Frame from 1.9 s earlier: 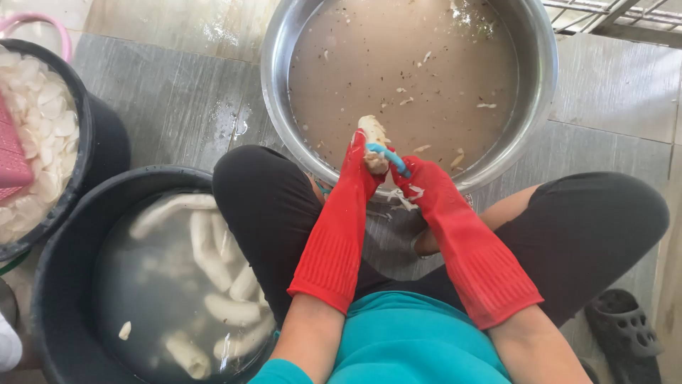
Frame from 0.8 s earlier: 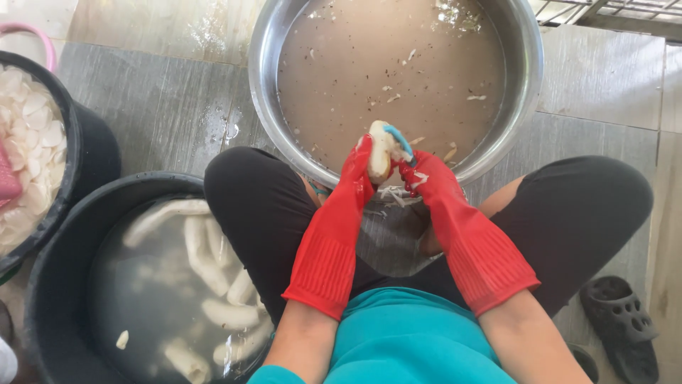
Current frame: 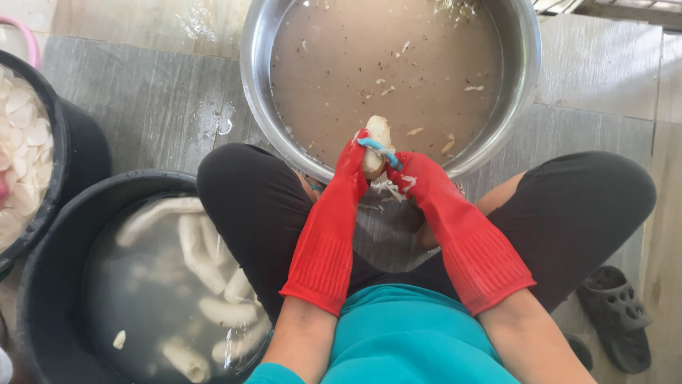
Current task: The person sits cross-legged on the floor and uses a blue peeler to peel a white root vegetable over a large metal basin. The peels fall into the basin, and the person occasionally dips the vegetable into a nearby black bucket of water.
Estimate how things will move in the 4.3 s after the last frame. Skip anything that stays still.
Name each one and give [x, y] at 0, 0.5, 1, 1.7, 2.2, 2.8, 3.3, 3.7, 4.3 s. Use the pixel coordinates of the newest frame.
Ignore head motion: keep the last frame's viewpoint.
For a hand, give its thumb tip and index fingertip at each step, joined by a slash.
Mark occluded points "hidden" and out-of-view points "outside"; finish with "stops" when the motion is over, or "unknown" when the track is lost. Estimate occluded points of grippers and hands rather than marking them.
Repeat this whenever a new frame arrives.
white root vegetable: [375, 147] [375, 154] [381, 154] [371, 159] [352, 149] [363, 141] [374, 145] [384, 150] [389, 158]
blue peeler: [382, 150] [379, 153] [391, 146] [383, 158] [405, 154] [398, 117] [385, 141] [406, 130] [412, 123]
left hand: [360, 136]/[368, 134] [371, 150]/[370, 145] [373, 141]/[385, 149] [354, 146]/[358, 147] [348, 144]/[337, 140] [347, 134]/[352, 131] [352, 143]/[354, 132] [369, 139]/[370, 137] [373, 136]/[393, 153]
right hand: [387, 169]/[391, 175] [384, 174]/[390, 183] [393, 167]/[398, 180] [389, 179]/[393, 185] [414, 159]/[421, 166] [390, 139]/[398, 141] [390, 160]/[399, 163] [405, 157]/[409, 164] [408, 151]/[403, 155]

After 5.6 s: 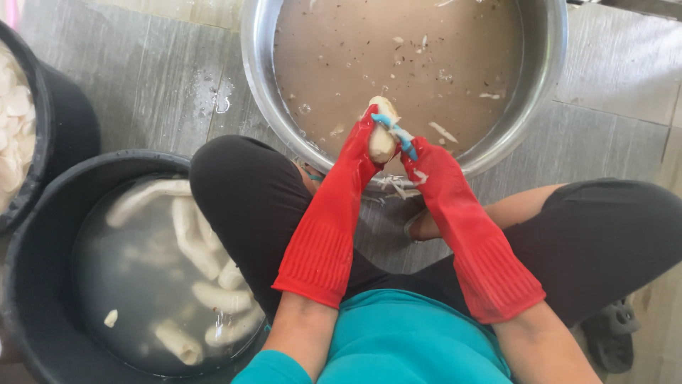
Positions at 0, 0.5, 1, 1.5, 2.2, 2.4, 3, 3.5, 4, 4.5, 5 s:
white root vegetable: [383, 130] [381, 133] [384, 131] [385, 128] [388, 125] [382, 128] [390, 134] [398, 136] [386, 136] [375, 133] [357, 146]
blue peeler: [397, 132] [395, 139] [411, 122] [419, 119] [416, 124] [398, 137] [418, 125] [423, 119] [398, 137] [403, 121] [409, 122]
left hand: [368, 112]/[379, 109] [359, 115]/[368, 117] [369, 117]/[381, 116] [363, 103]/[383, 109] [373, 103]/[379, 106] [370, 110]/[378, 110] [374, 115]/[388, 122] [382, 116]/[398, 129] [375, 120]/[382, 120] [370, 118]/[372, 126] [371, 142]/[348, 137]
right hand: [402, 154]/[409, 155] [401, 156]/[406, 155] [404, 150]/[405, 157] [408, 146]/[413, 151] [406, 150]/[409, 156] [397, 160]/[403, 164] [415, 150]/[417, 156] [423, 140]/[428, 144] [408, 157]/[406, 161] [407, 144]/[416, 149] [405, 148]/[414, 134]

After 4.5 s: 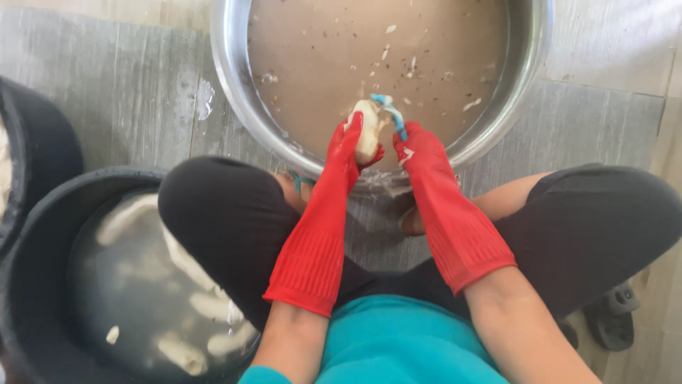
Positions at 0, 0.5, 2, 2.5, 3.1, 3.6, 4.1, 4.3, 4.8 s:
white root vegetable: [365, 130] [350, 142] [382, 123] [376, 132] [376, 133] [379, 139] [377, 129] [378, 127] [361, 129]
blue peeler: [394, 114] [401, 113] [404, 112] [390, 130] [388, 133] [398, 126] [391, 130] [415, 105] [395, 120]
left hand: [359, 115]/[363, 123] [363, 137]/[340, 132] [365, 111]/[378, 118] [351, 125]/[359, 121] [360, 120]/[361, 119] [353, 125]/[363, 128] [355, 121]/[370, 123] [358, 118]/[357, 118] [345, 115]/[355, 118]
right hand: [400, 139]/[409, 142] [399, 141]/[407, 126] [394, 135]/[407, 137] [398, 155]/[395, 154] [386, 158]/[391, 155] [398, 148]/[404, 149] [392, 151]/[396, 155] [404, 129]/[409, 140] [392, 145]/[400, 148]

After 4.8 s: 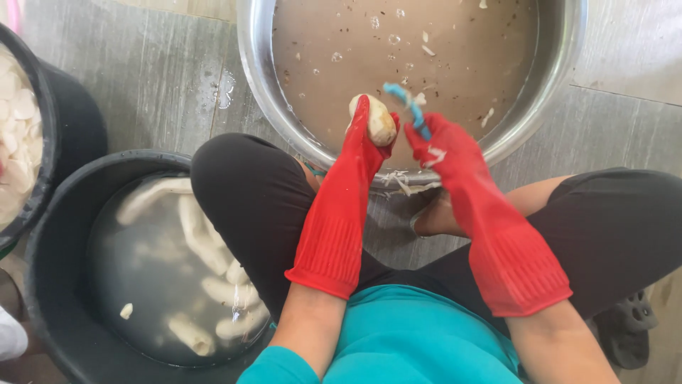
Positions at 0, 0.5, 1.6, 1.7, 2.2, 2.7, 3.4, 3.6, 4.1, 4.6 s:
white root vegetable: [375, 119] [390, 123] [391, 119] [397, 119] [397, 119] [389, 102] [385, 105] [389, 109] [384, 106] [388, 102]
left hand: [360, 104]/[369, 109] [380, 102]/[389, 108] [372, 98]/[387, 101] [372, 99]/[386, 102] [379, 96]/[391, 98] [408, 108]/[403, 100] [375, 84]/[384, 95] [375, 93]/[395, 98] [373, 87]/[392, 97] [370, 86]/[394, 91]

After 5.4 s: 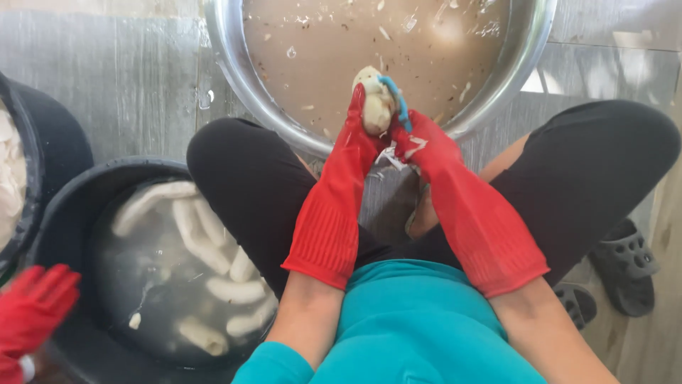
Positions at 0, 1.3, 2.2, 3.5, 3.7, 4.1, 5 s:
white root vegetable: [374, 101] [374, 99] [379, 117] [390, 126] [382, 119] [387, 125] [385, 113]
blue peeler: [399, 100] [386, 119] [393, 119] [409, 102] [393, 117] [405, 103] [386, 120]
left hand: [359, 96]/[382, 95] [358, 89]/[374, 89] [361, 101]/[380, 111] [398, 119]/[385, 105] [404, 128]/[386, 107] [400, 133]/[383, 111] [397, 132]/[383, 109]
right hand: [388, 136]/[393, 137] [388, 142]/[395, 134] [393, 146]/[393, 139] [417, 129]/[414, 131] [401, 141]/[403, 138] [413, 134]/[414, 136] [400, 145]/[403, 145]

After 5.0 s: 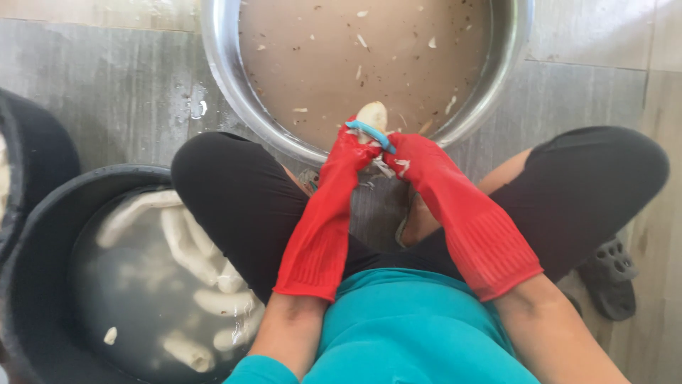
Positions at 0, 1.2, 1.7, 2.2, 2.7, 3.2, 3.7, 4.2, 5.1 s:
white root vegetable: [371, 126] [372, 134] [385, 136] [376, 133] [367, 129] [368, 134] [360, 132] [356, 138] [358, 149]
blue peeler: [372, 133] [401, 117] [415, 121] [385, 122] [383, 124] [398, 118] [381, 123] [372, 127] [380, 113]
left hand: [384, 144]/[369, 122] [382, 150]/[366, 127] [402, 154]/[385, 139] [388, 146]/[376, 142] [378, 145]/[368, 132] [388, 146]/[371, 121] [376, 140]/[358, 119] [377, 142]/[360, 125] [367, 132]/[363, 124]
right hand: [386, 157]/[390, 157] [400, 139]/[405, 147] [412, 143]/[421, 151] [388, 145]/[399, 148] [386, 142]/[394, 151] [392, 142]/[393, 146] [378, 146]/[380, 149] [370, 154]/[378, 152] [382, 131]/[387, 137]

